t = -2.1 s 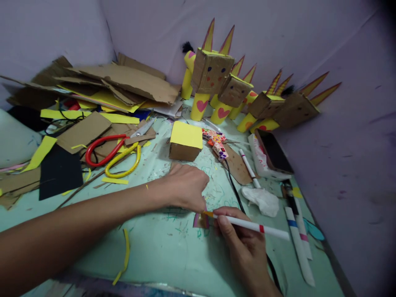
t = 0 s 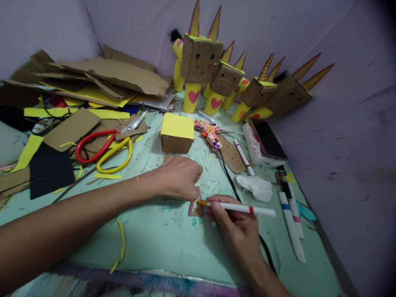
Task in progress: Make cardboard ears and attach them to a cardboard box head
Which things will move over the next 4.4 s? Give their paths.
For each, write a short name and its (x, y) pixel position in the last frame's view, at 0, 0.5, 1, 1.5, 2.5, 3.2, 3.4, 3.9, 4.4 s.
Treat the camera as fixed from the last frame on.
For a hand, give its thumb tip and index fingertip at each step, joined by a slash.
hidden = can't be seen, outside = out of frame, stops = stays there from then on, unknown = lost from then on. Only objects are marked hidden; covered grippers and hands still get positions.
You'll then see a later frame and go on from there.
white marker with red band and yellow tip: (237, 208) (247, 208) (236, 210) (240, 210) (237, 214) (234, 216) (239, 213) stops
right hand: (212, 203)/(206, 206) (219, 204)/(213, 206) (212, 208)/(207, 211) (214, 207)/(208, 208) (210, 211)/(203, 212) (208, 214)/(201, 215) (212, 211)/(205, 211) stops

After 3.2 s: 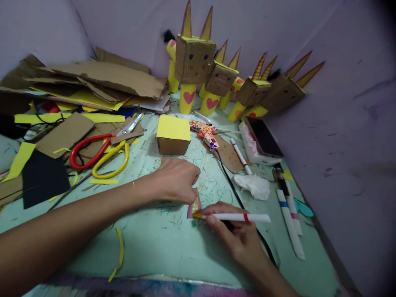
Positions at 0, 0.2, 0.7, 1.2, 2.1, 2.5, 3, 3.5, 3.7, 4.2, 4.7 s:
white marker with red band and yellow tip: (233, 217) (237, 213) (237, 212) (238, 212) (235, 217) (233, 217) (241, 214) (235, 214) (238, 213) (234, 215) (232, 218)
right hand: (206, 216)/(200, 218) (211, 213)/(204, 213) (212, 210)/(206, 213) (212, 210)/(207, 212) (208, 215)/(202, 217) (207, 216)/(201, 218) (215, 211)/(209, 215) (212, 213)/(207, 216) (213, 212)/(208, 217) (210, 215)/(206, 219) (207, 216)/(198, 217)

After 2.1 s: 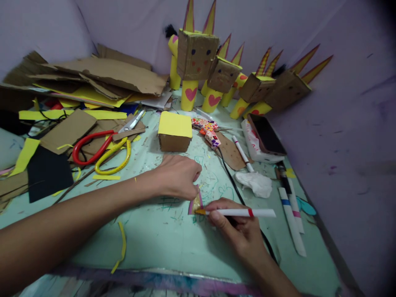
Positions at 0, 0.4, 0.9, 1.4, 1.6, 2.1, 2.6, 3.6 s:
white marker with red band and yellow tip: (236, 213) (234, 213) (242, 210) (237, 210) (240, 209) (235, 211) (233, 214) (243, 206)
cardboard ear with pink edge and yellow center: (196, 204) (196, 204) (196, 204) (196, 204) (196, 204) (196, 204) (196, 204) (204, 194)
left hand: (197, 189)/(191, 182) (197, 189)/(192, 182) (196, 188)/(191, 182) (197, 188)/(191, 182) (197, 188)/(191, 182) (197, 188)/(192, 182) (197, 188)/(192, 182) (202, 181)/(191, 183)
right hand: (210, 211)/(203, 212) (208, 212)/(202, 213) (216, 207)/(210, 211) (213, 209)/(208, 212) (214, 208)/(209, 213) (211, 211)/(207, 215) (208, 212)/(199, 212) (220, 202)/(212, 204)

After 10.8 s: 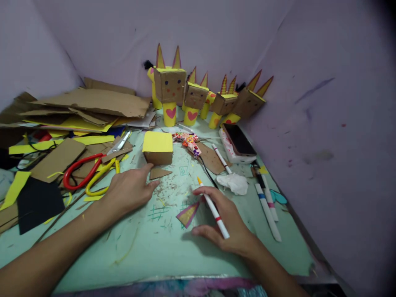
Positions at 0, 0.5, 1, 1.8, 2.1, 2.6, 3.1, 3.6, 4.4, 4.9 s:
white marker with red band and yellow tip: (213, 209) (207, 205) (208, 190) (216, 188) (225, 217) (208, 229) (207, 213) (224, 184) (218, 184) (219, 183)
cardboard ear with pink edge and yellow center: (188, 214) (187, 211) (184, 194) (186, 195) (186, 195) (187, 192) (180, 181) stops
cardboard ear with pink edge and brown center: (159, 173) (161, 174) (160, 175) (187, 220) (187, 220) (190, 217) (189, 199) stops
left hand: (157, 178)/(153, 167) (157, 177)/(152, 170) (157, 178)/(153, 172) (175, 217)/(162, 232) (168, 211)/(172, 203) (184, 201)/(192, 185) (168, 205)/(178, 202) (179, 228)/(188, 222) (175, 233)/(187, 224) (173, 232)/(184, 224)
right hand: (193, 229)/(196, 194) (195, 214)/(194, 189) (202, 190)/(193, 180) (205, 180)/(200, 180) (205, 223)/(208, 198) (190, 230)/(197, 211) (189, 210)/(195, 198) (213, 178)/(204, 186) (203, 181)/(201, 192) (204, 181)/(202, 190)

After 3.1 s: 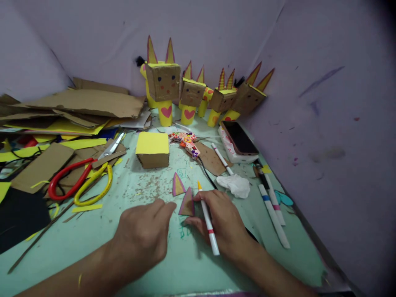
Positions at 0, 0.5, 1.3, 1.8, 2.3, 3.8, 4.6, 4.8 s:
white marker with red band and yellow tip: (208, 219) (226, 188) (218, 187) (220, 187) (218, 188) (217, 188) (214, 190) (209, 193)
left hand: (164, 214)/(175, 209) (177, 239)/(187, 231) (174, 244)/(186, 232) (171, 242)/(183, 231) (172, 241)/(183, 235) (176, 248)/(186, 234) stops
right hand: (188, 217)/(194, 204) (213, 182)/(204, 191) (202, 185)/(201, 196) (204, 185)/(202, 195) (201, 187)/(199, 196) (199, 186)/(198, 194) (197, 188)/(196, 196) (194, 192)/(192, 203)

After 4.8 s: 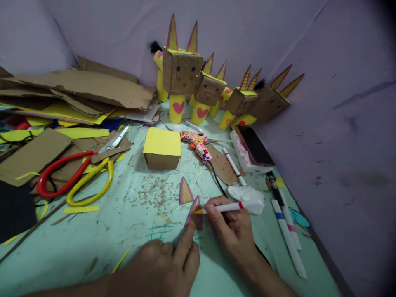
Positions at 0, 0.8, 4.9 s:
white marker with red band and yellow tip: (224, 208) (236, 199) (237, 209)
right hand: (207, 205)/(203, 217) (218, 195)/(213, 203) (223, 201)/(217, 213)

